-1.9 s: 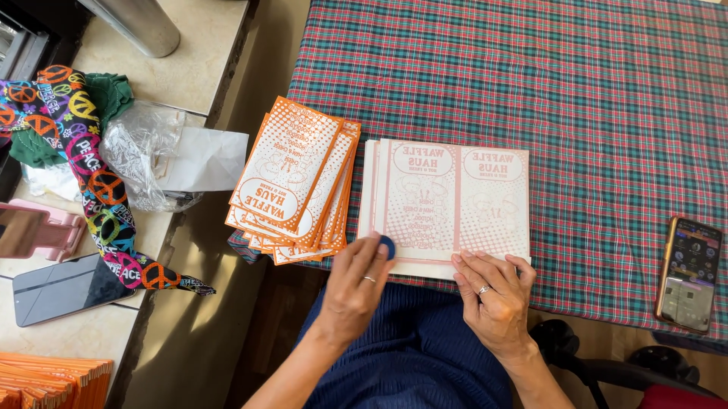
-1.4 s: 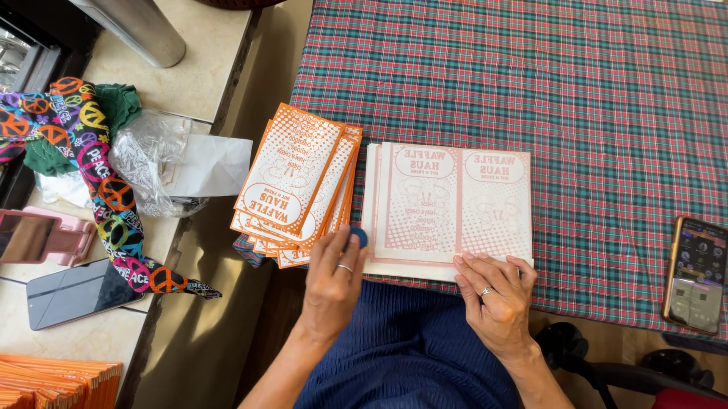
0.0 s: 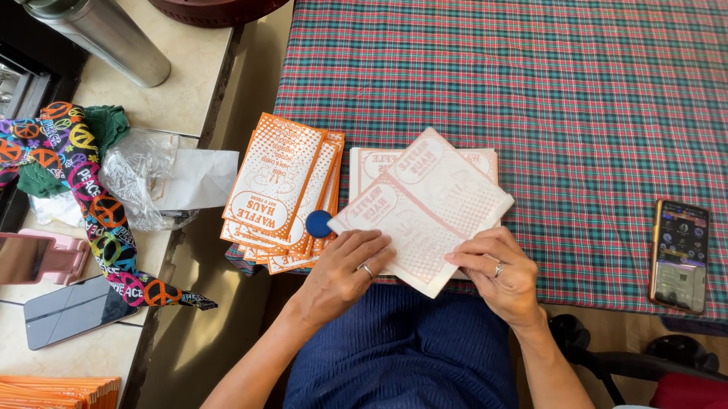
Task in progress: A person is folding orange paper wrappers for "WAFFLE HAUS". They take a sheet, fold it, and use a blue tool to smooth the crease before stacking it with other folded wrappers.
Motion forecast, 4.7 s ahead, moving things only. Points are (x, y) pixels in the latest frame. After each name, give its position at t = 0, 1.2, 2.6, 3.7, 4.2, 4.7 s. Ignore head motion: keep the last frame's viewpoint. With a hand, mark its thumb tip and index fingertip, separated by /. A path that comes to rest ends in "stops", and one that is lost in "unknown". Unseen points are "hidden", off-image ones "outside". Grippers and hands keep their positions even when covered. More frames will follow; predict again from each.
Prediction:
orange and white Waffle Haus wrapper: (422, 210) (421, 191) stops
left hand: (384, 261)/(395, 250) (466, 261)/(457, 259) (463, 253)/(453, 252) (397, 253)/(378, 255) (382, 250)/(370, 254) (381, 251)/(370, 255)
right hand: (453, 258)/(450, 261) (478, 256)/(479, 259) (481, 251)/(486, 254) (455, 282)/(453, 263) stops

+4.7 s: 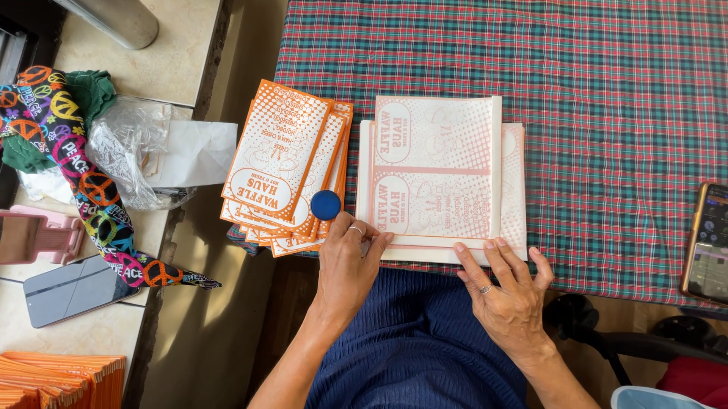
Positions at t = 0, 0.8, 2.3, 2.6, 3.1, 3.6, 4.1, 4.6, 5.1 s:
round blue creasing tool: (325, 204) (325, 204) (425, 248) (361, 241) (338, 244) (460, 253) (506, 264) (602, 248) (614, 249)
orange and white Waffle Haus wrapper: (437, 172) (437, 173) (434, 175) (435, 174) (433, 175) (441, 176) (441, 178) (438, 195) (433, 240)
left hand: (387, 235)/(376, 238) (377, 254)/(392, 245) (438, 259)/(440, 239) (381, 245)/(377, 230) (360, 247)/(354, 230) (449, 275)/(438, 247) (451, 273)/(438, 248) (463, 291)/(479, 273) (510, 329)/(506, 323)
right hand: (462, 266)/(459, 248) (458, 268)/(452, 250) (456, 272)/(452, 253) (452, 281)/(493, 248) (451, 282)/(488, 245) (443, 261)/(459, 250) (489, 266)/(502, 254) (587, 251)/(595, 242) (520, 290)/(499, 289)

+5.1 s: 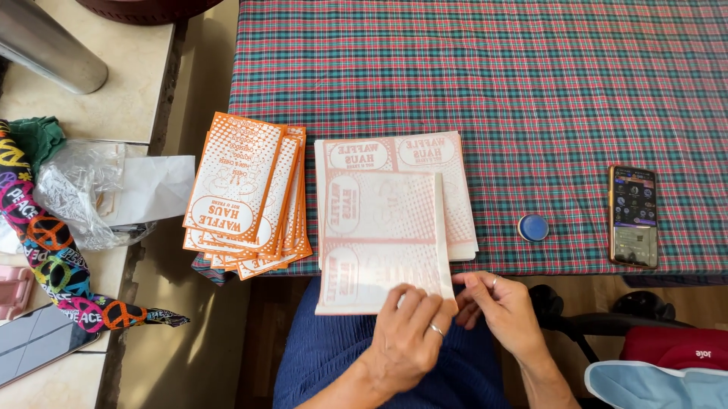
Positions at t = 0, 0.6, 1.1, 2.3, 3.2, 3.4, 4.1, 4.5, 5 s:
orange and white Waffle Haus wrapper: (383, 242) (388, 290) (392, 295) (397, 307) (399, 301) (401, 297) (433, 145) (386, 192) (386, 191)
left hand: (451, 307)/(450, 304) (422, 279)/(427, 272) (426, 284)/(425, 254) (398, 277)/(397, 273) (394, 271)/(392, 272) (396, 277)/(394, 275) (405, 251)/(405, 246) (358, 252)/(365, 253) (363, 249)/(366, 249)
right hand: (468, 278)/(452, 281) (448, 295)/(444, 278) (449, 294)/(443, 278) (449, 316)/(450, 310) (452, 296)/(461, 281) (453, 297)/(460, 281) (492, 240)/(488, 242) (422, 242)/(409, 242) (423, 241)/(408, 243)

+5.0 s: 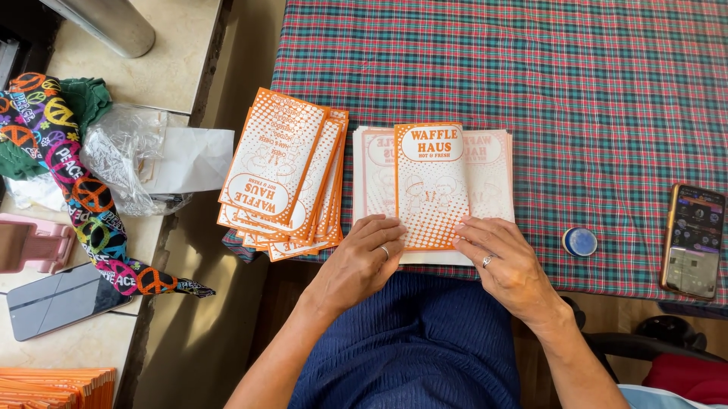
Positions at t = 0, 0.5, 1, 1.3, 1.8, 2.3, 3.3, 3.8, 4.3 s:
round blue creasing tool: (580, 242) (580, 242) (571, 239) (472, 239) (461, 240) (465, 236) (515, 247) (469, 191) (440, 247)
left hand: (402, 246)/(404, 246) (402, 234)/(407, 242) (403, 244)/(411, 239) (413, 244)/(412, 243) (413, 249)/(410, 247) (412, 251)/(438, 247) (405, 249)/(415, 206) (407, 251)/(432, 252) (406, 251)/(410, 237)
right hand: (465, 244)/(449, 245) (465, 243)/(450, 242) (548, 237)/(557, 221) (455, 248)/(456, 237) (443, 249)/(447, 238) (449, 237)/(456, 227) (496, 245)/(505, 234) (448, 193)/(456, 182) (422, 246)/(426, 236)

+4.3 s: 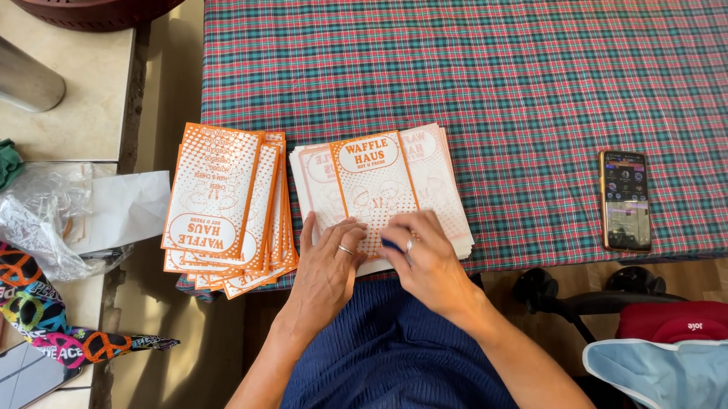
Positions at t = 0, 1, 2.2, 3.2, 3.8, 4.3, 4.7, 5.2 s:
round blue creasing tool: (391, 244) (537, 204) (531, 208) stops
orange and white Waffle Haus wrapper: (378, 195) (260, 222) (220, 187) stops
left hand: (364, 254)/(366, 239) (194, 209)/(153, 189) (389, 267)/(383, 246) (390, 256)/(383, 249) (387, 252)/(381, 248) (390, 259)/(382, 246) (385, 249)/(381, 245) (380, 248)/(371, 245)
right hand: (377, 246)/(378, 237) (511, 204)/(531, 187) (452, 240)/(446, 215) (444, 248)/(445, 216) (446, 247)/(443, 215) (442, 224)/(444, 212) (452, 206)/(463, 187) (436, 206)/(440, 192)

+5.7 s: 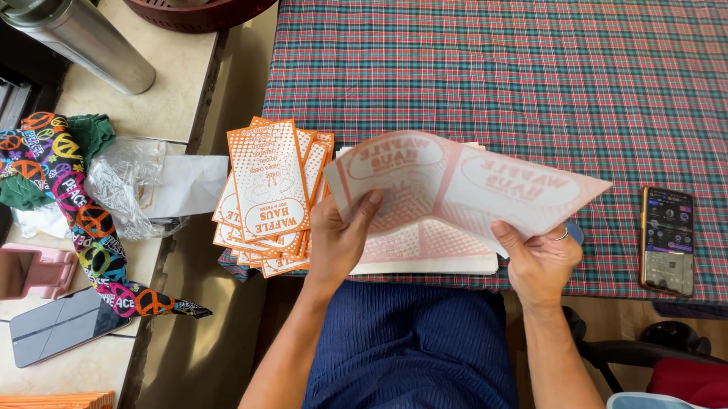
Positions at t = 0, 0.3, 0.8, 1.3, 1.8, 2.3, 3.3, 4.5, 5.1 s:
orange and white Waffle Haus wrapper: (444, 193) (437, 199) (431, 206) (422, 180) (432, 175) (424, 189) stops
left hand: (376, 194)/(380, 192) (388, 199)/(388, 196) (385, 200)/(391, 197) (368, 188)/(370, 191) (385, 184)/(381, 209) (352, 191)/(299, 159) (374, 248)/(364, 249) (368, 243)/(354, 250) (364, 244)/(347, 243)
right hand: (498, 225)/(519, 205) (467, 222)/(488, 204) (465, 217)/(482, 196) (487, 228)/(492, 223) (432, 246)/(429, 247) (431, 244)/(424, 245) (423, 247)/(422, 249) (429, 249)/(428, 242) (430, 249)/(429, 244)

